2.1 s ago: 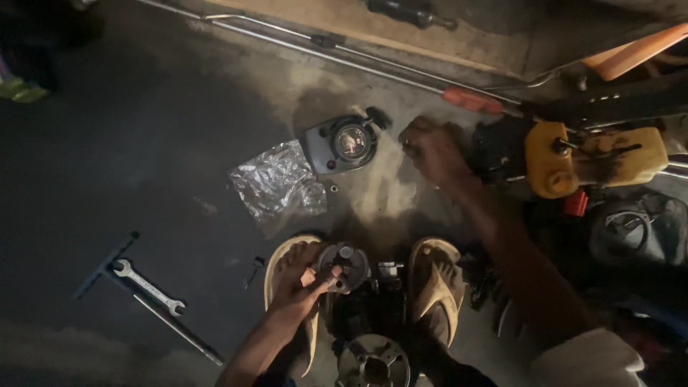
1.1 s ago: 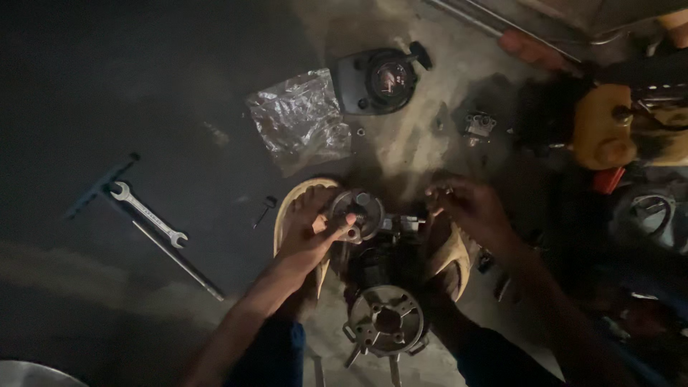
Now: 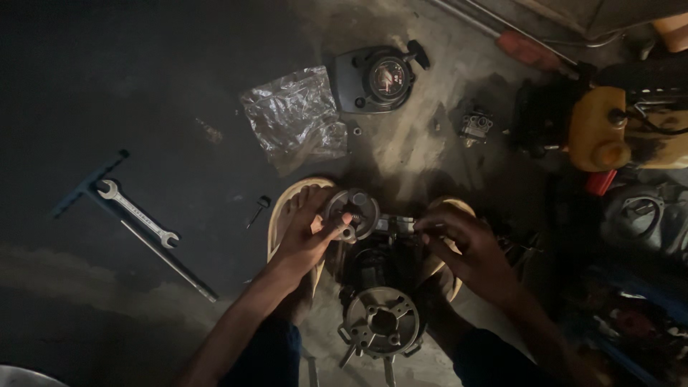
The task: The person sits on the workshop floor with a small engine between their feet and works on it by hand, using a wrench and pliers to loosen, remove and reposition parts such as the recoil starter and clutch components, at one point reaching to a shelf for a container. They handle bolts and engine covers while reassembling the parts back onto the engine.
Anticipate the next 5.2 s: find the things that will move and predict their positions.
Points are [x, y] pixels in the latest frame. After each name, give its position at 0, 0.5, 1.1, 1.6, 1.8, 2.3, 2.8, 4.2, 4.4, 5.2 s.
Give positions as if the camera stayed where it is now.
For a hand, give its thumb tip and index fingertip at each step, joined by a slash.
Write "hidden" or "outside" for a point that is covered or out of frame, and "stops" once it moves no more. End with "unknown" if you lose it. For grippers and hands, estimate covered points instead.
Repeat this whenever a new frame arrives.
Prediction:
right hand: [425, 241]/[416, 228] [424, 239]/[416, 226] [417, 239]/[413, 223] [423, 240]/[410, 236] [425, 233]/[409, 232] [426, 232]/[405, 221] [418, 257]/[399, 218] [423, 242]/[406, 214] [422, 249]/[402, 212] [421, 239]/[396, 213]

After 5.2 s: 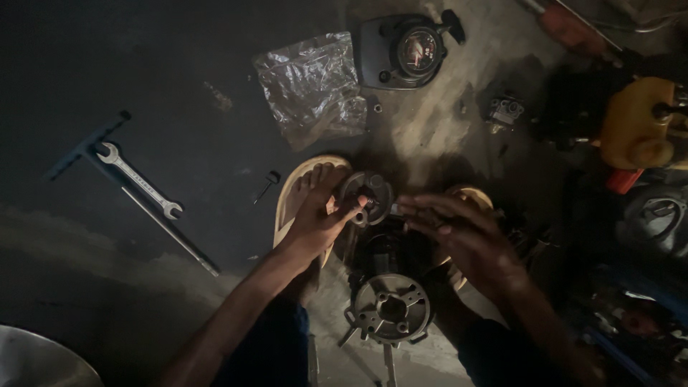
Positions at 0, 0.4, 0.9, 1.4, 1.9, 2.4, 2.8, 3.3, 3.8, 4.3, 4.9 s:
small steel clutch bolt: hidden [433, 215] [437, 208] [436, 208] [436, 208] [435, 208] [433, 210] [435, 215] [417, 216] [397, 217] [406, 202]
left hand: [367, 200]/[364, 179] [367, 201]/[364, 179] [369, 199]/[365, 180] [369, 199]/[364, 178] [368, 200]/[362, 179] [368, 202]/[367, 180] [369, 200]/[368, 181] [370, 200]/[369, 181] [367, 203]/[361, 172] [384, 219]/[392, 204] [382, 210]/[383, 204]
right hand: [440, 227]/[414, 198] [445, 216]/[417, 198] [446, 199]/[423, 207] [438, 211]/[423, 214] [434, 219]/[417, 215] [447, 206]/[424, 201] [425, 228]/[418, 203] [428, 227]/[417, 211] [428, 227]/[413, 210] [405, 226]/[399, 211] [415, 213]/[406, 192]

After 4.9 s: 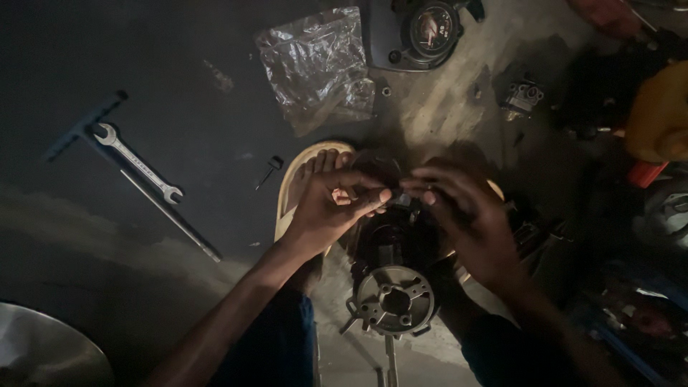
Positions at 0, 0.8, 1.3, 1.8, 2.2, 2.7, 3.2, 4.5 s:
round metal clutch assembly with spring: [376, 181] [378, 180] [382, 177] [379, 174] [382, 173] [382, 177] [391, 197] [395, 226]
small steel clutch bolt: [413, 190] [392, 205] [401, 208] [402, 203] [404, 201] [402, 199] hidden [404, 229]
left hand: [387, 199]/[388, 192] [386, 201]/[384, 198] [394, 210]/[389, 196] [394, 209]/[380, 197] [398, 209]/[394, 193] [395, 211]/[394, 200] [399, 214]/[387, 147] [409, 248]/[419, 218]
right hand: [421, 202]/[412, 180] [395, 222]/[395, 205] [396, 225]/[401, 198] [404, 217]/[403, 199] [410, 213]/[409, 191] [412, 218]/[405, 196] [444, 188]/[448, 169] [413, 238]/[427, 213]

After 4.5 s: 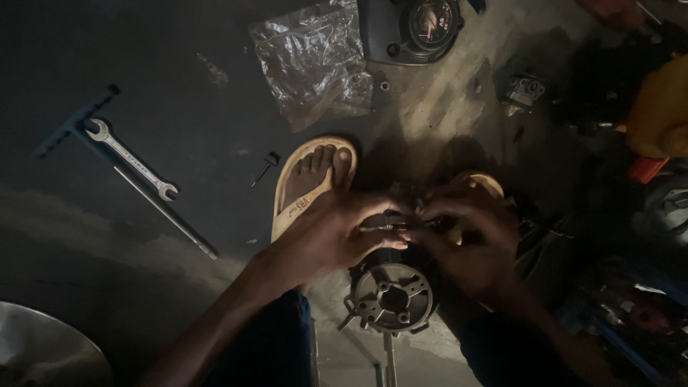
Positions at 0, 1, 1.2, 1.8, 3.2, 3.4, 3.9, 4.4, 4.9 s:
round metal clutch assembly with spring: [391, 224] [381, 215] [389, 209] [395, 211] [396, 301] [398, 307] [394, 313] stops
small steel clutch bolt: [401, 227] hidden hidden hidden [406, 306] [398, 315] [390, 323] stops
left hand: [405, 246]/[415, 215] [377, 211]/[378, 187] [386, 211]/[387, 186] [387, 221]/[388, 196] [377, 305]/[378, 265] [374, 305]/[382, 259] [374, 309]/[372, 268] [382, 309]/[382, 266] [374, 311]/[377, 264]
right hand: [410, 236]/[424, 211] [438, 239]/[433, 221] [427, 241]/[414, 231] [416, 233]/[428, 206] [422, 326]/[405, 266] [422, 326]/[408, 264] [383, 296]/[377, 239] [382, 269]/[382, 213] [381, 270]/[382, 216]

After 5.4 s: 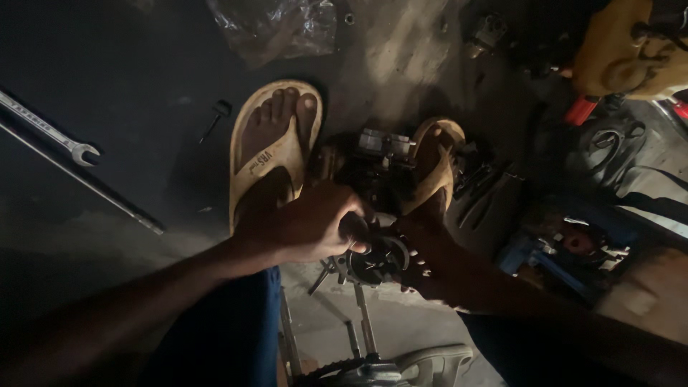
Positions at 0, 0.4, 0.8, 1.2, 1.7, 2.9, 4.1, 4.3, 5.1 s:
round metal clutch assembly with spring: [378, 257] [378, 256] [373, 252] [373, 253] [369, 249] [356, 257] [330, 242] [326, 240] [343, 248]
left hand: [362, 251]/[355, 226] [365, 256]/[362, 226] [366, 253]/[372, 224] [368, 252]/[373, 230] [363, 248]/[372, 226] [341, 259]/[344, 217] [288, 224]/[300, 202] [301, 253]/[313, 216] [326, 247]/[349, 217]
right hand: [356, 226]/[350, 171] [369, 238]/[363, 182] [392, 285]/[366, 262] [402, 306]/[401, 288] [377, 280]/[371, 253] [443, 309]/[429, 279] outside outside [374, 266]/[352, 239]

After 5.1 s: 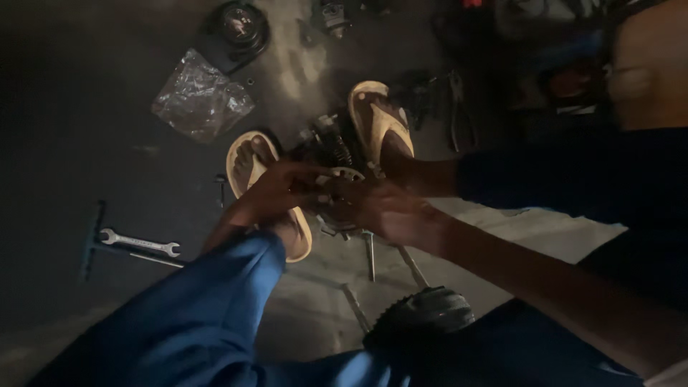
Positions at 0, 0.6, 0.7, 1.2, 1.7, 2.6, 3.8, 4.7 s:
right hand: [363, 194]/[341, 188] [376, 185]/[354, 191] [376, 183]/[356, 190] [372, 178]/[353, 181] [377, 176]/[355, 180] [377, 180]/[349, 186] [375, 217]/[362, 202] [364, 210]/[346, 197]

